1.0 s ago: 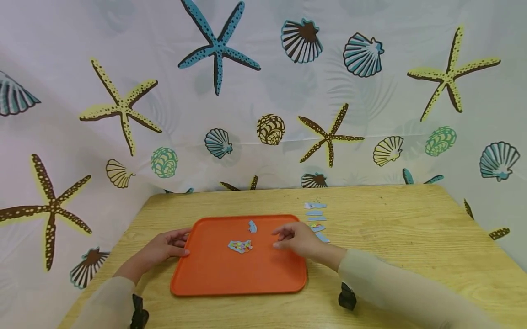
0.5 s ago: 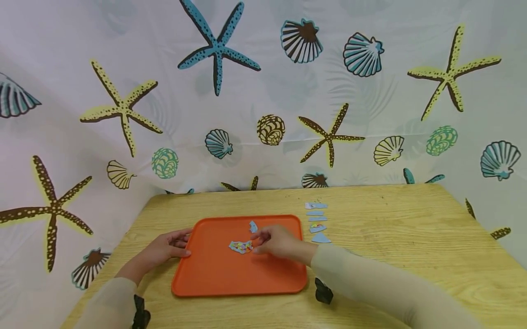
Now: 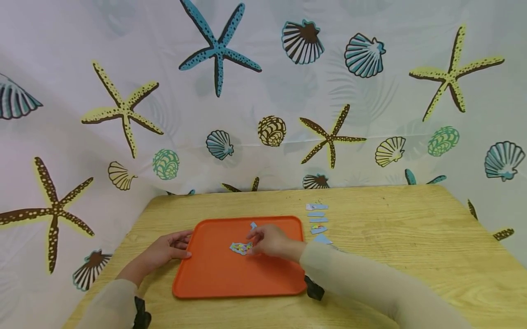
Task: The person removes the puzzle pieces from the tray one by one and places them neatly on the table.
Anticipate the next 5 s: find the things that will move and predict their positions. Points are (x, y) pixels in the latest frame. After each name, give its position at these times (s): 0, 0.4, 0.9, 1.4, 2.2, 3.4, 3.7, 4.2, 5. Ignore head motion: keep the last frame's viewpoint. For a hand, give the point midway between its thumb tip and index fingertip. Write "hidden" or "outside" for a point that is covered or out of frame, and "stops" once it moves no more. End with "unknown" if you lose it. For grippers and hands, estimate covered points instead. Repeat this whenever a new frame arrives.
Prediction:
large colorful puzzle piece: (241, 249) (242, 248) (242, 249) (241, 249) (239, 249) (256, 245) (264, 243) (282, 237) (308, 242)
right hand: (236, 238) (235, 240) (234, 242) (233, 242) (232, 241) (247, 237) (255, 236) (270, 232) (294, 236)

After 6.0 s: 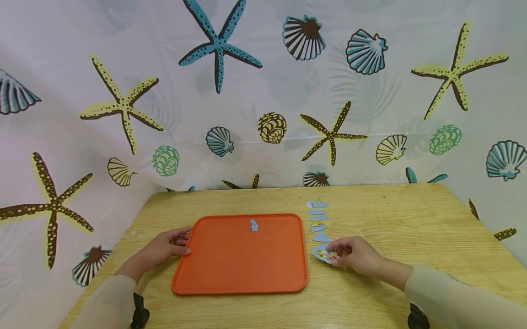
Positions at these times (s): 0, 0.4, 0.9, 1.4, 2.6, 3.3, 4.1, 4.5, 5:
right hand: (309, 247) (309, 250) (309, 252) (309, 252) (310, 252) (309, 251) (300, 235) (286, 229) (266, 222)

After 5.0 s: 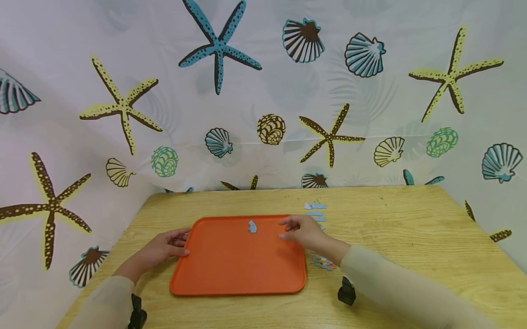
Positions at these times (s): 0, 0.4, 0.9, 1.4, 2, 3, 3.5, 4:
right hand: (264, 223) (252, 220) (241, 220) (238, 220) (237, 220) (237, 222) (236, 223) (237, 226)

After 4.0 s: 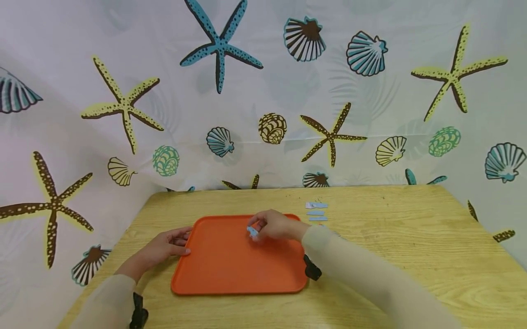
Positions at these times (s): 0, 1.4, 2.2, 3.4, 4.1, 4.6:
small light blue puzzle piece: (253, 232) (294, 251) (324, 269) (330, 283) stops
right hand: (238, 226) (276, 243) (302, 259) (309, 272) stops

